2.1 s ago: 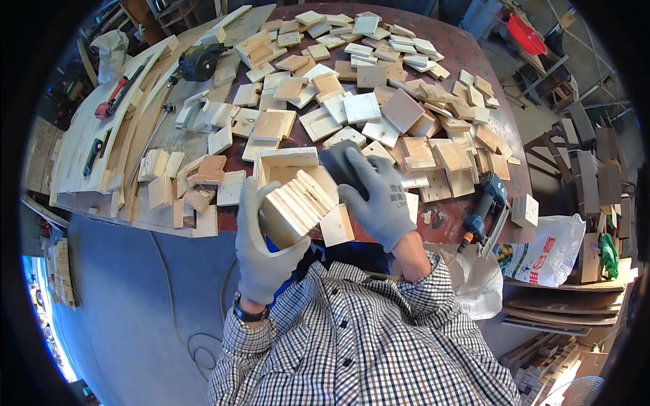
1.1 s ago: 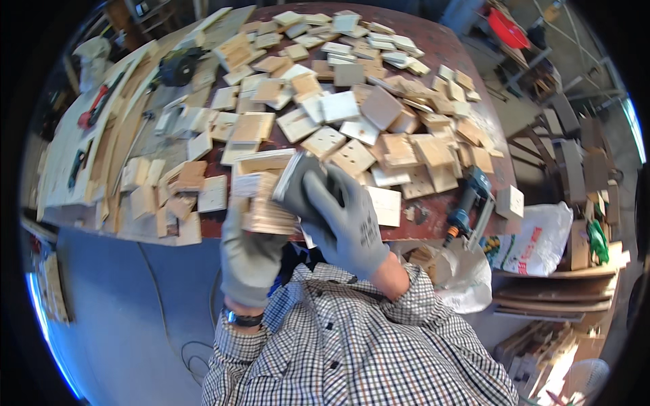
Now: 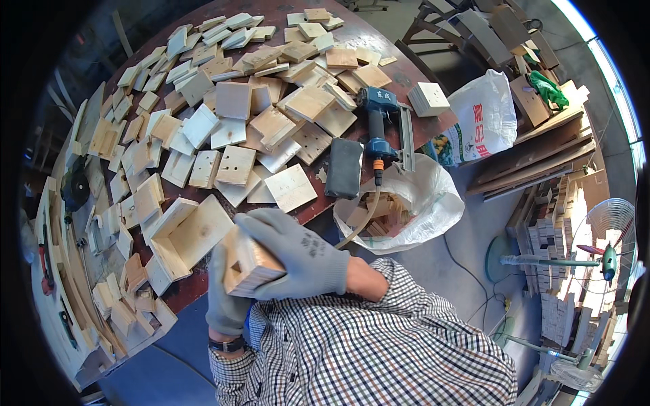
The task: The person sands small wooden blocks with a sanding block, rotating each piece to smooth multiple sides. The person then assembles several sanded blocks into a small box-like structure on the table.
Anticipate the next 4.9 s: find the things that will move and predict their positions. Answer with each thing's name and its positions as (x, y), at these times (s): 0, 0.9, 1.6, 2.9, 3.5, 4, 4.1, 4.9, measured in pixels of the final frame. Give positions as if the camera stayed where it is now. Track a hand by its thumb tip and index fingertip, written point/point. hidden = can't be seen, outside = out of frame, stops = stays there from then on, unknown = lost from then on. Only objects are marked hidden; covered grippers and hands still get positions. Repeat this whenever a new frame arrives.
white woven sack: (401, 203) (401, 203) (390, 226) (435, 203) (423, 199) stops
plywood square with orange edge: (246, 247) (246, 247) (246, 247) (246, 247) (231, 253) (223, 271) (233, 270) (227, 256)
left hand: (214, 255)/(238, 239) (203, 294)/(196, 274) (265, 267)/(233, 235) (257, 270)/(236, 239) (246, 268)/(217, 241) (244, 289)/(202, 260) (258, 287)/(213, 256) (233, 274)/(214, 237)
right hand: (260, 295)/(242, 215) (374, 224)/(380, 215) (358, 221)/(355, 216) (477, 215)/(473, 214) (468, 168)/(493, 160) (233, 264)/(224, 249) (237, 265)/(231, 251) (219, 185)/(211, 147)

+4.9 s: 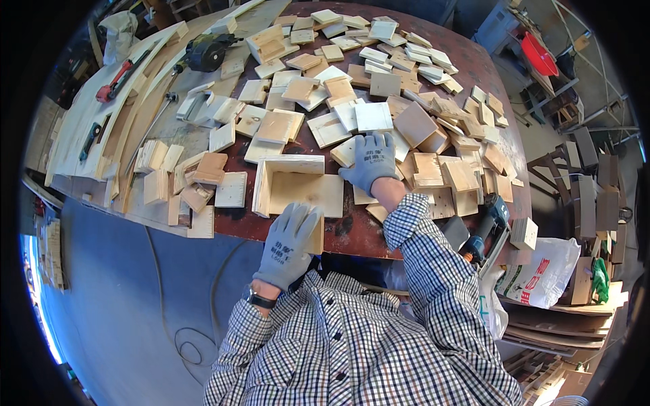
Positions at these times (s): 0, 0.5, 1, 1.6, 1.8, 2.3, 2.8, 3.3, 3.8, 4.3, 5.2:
plywood square with orange edge: (314, 233) (309, 224) (301, 226) (323, 232) (321, 231) (339, 242) (355, 246) (345, 231) (359, 250) (342, 257) (309, 220)
pale plywood square with holes: (347, 152) (328, 221) (308, 219) (325, 228) (316, 231) (329, 244) (344, 249) (337, 235) (360, 245) (342, 253) (310, 216)
left hand: (301, 249)/(317, 210) (302, 245)/(291, 206) (313, 245)/(293, 204) (326, 245)/(311, 198) (324, 249)/(305, 200) (344, 257)/(329, 214) (357, 264)/(336, 216) (349, 250)/(322, 200) (339, 284)/(328, 215) (343, 279)/(339, 220) (316, 235)/(297, 197)
right hand: (342, 172)/(358, 138) (332, 245)/(332, 200) (315, 237)/(318, 199) (370, 192)/(396, 163) (361, 197)/(384, 169) (351, 241)/(350, 216) (363, 241)/(345, 233) (344, 245)/(353, 226) (376, 252)/(371, 247) (349, 237)/(342, 236) (366, 140)/(371, 106)

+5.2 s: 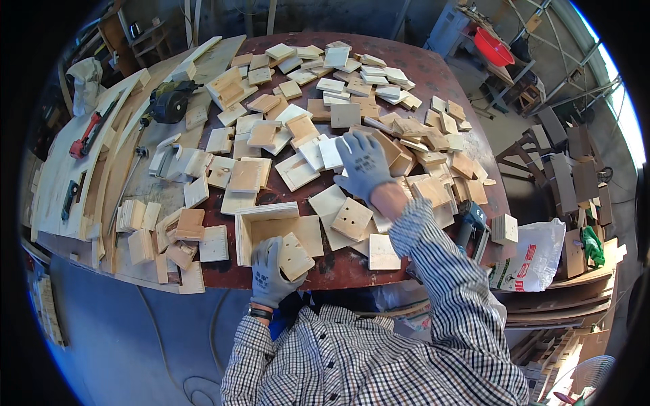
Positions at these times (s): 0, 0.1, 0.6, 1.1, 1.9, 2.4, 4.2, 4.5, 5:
plywood square with orange edge: (295, 260) (298, 257) (293, 265) (297, 261) (296, 259) (294, 246) (283, 252) (287, 246) (286, 257)
pale plywood square with holes: (295, 256) (298, 253) (294, 262) (297, 258) (295, 256) (293, 243) (282, 248) (286, 239) (287, 254)
white plywood square: (331, 152) (334, 150) (328, 198) (330, 211) stops
tan notched plywood piece: hidden hidden hidden (380, 135) (323, 193) (313, 267) (384, 202) stops
beige notched plywood piece: hidden hidden hidden hidden hidden hidden (312, 263) (302, 256) (342, 211)
left hand: (303, 272)/(280, 239) (306, 270)/(284, 237) (301, 277)/(277, 244) (305, 275)/(281, 241) (307, 274)/(275, 239) (304, 265)/(278, 232) (299, 267)/(272, 232) (300, 266)/(271, 232) (293, 269)/(266, 234)
right hand: (338, 175)/(338, 140) (334, 171)/(339, 134) (314, 240)/(319, 201) (362, 154)/(375, 123) (317, 210)/(339, 170) (307, 287)/(327, 269) (303, 250)/(296, 237) (299, 267)/(316, 215) (340, 235)/(366, 194)

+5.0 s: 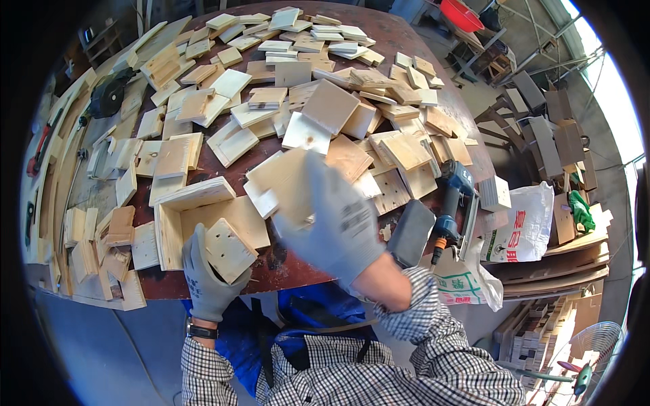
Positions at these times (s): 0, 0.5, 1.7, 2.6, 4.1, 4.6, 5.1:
three-sided wooden corner jig: (208, 216) (208, 216) (208, 216) (208, 216) (206, 227) (174, 239) (174, 239)
plywood square with orange edge: (230, 253) (226, 252) (226, 253) (228, 254) (293, 264) (297, 268) (249, 308)
pale plywood square with holes: (230, 250) (225, 249) (225, 249) (228, 251) (293, 263) (298, 267) (250, 313)
beige notched plywood piece: (284, 183) (352, 146) stops
left hand: (242, 267)/(199, 227) (241, 269)/(199, 225) (240, 270)/(199, 227) (242, 273)/(200, 231) (209, 264)/(184, 247) (237, 303)/(203, 290) (274, 338)/(241, 305)
right hand: (287, 216)/(315, 155) (354, 209)/(357, 170) (378, 183)/(391, 162) (410, 160)/(413, 156) (294, 254)/(295, 223) (300, 264)/(304, 227) (257, 312)/(259, 273)

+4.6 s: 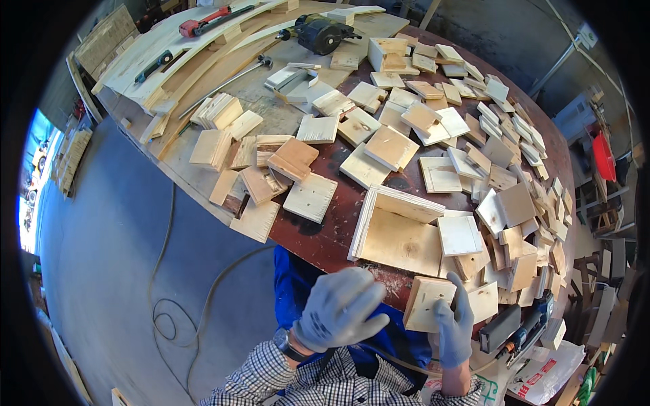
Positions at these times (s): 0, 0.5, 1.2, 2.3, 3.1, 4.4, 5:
plywood square with orange edge: (429, 304) (379, 313) (319, 281) (324, 215) stops
pale plywood square with holes: (432, 304) (379, 318) (319, 279) (325, 212) stops
pale plywood square with small holes: (310, 197) (310, 197) (310, 197) (396, 242) (385, 236) stops
rough-edged notched plywood piece: hidden hidden hidden hidden hidden (393, 271) (383, 229)
left hand: (379, 305)/(375, 281) (376, 347)/(389, 311) (325, 299)/(320, 250) (333, 258)/(335, 219) (361, 262)/(356, 238) (361, 308)/(352, 277) (372, 269)/(346, 224)
right hand: (438, 304)/(449, 277) (384, 321)/(397, 289) (319, 233)/(327, 190) (393, 273)/(409, 229) (391, 260)/(404, 237) (413, 292)/(428, 263) (409, 240)/(412, 223)

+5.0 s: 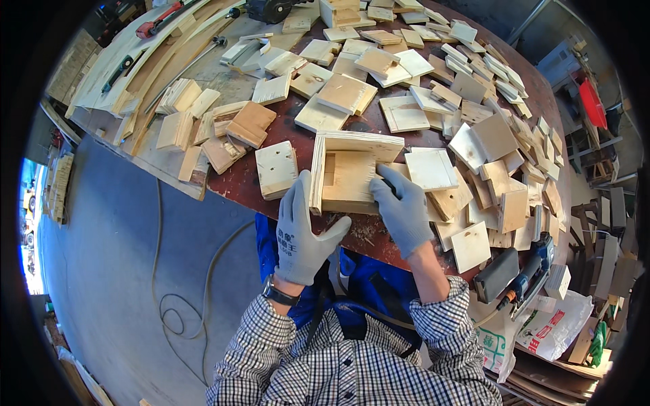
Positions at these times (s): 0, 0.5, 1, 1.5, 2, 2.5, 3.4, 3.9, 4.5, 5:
rough-edged notched plywood piece: (350, 178) (348, 177) (349, 175) (410, 143) (261, 122) stops
knotty brown plywood square: (223, 152) (223, 152) (223, 152) (223, 152) (233, 152) (226, 173) (304, 232) (367, 247) (345, 178) (339, 173)
left hand: (342, 219)/(303, 173) (344, 206)/(303, 166) (340, 206)/(307, 167) (350, 206)/(317, 169) (237, 170)/(210, 129) (232, 191)/(209, 158) (235, 229)/(304, 217) (375, 276)/(360, 231) (329, 213)/(322, 173) (316, 205)/(315, 182)
right hand: (376, 183)/(379, 166) (381, 192)/(375, 172) (357, 205)/(376, 172) (423, 163)/(431, 133) (294, 101)/(300, 98) (396, 171)/(397, 140) (326, 296)/(379, 210) (362, 272)/(399, 209) (354, 211)/(367, 159) (357, 212)/(374, 163)

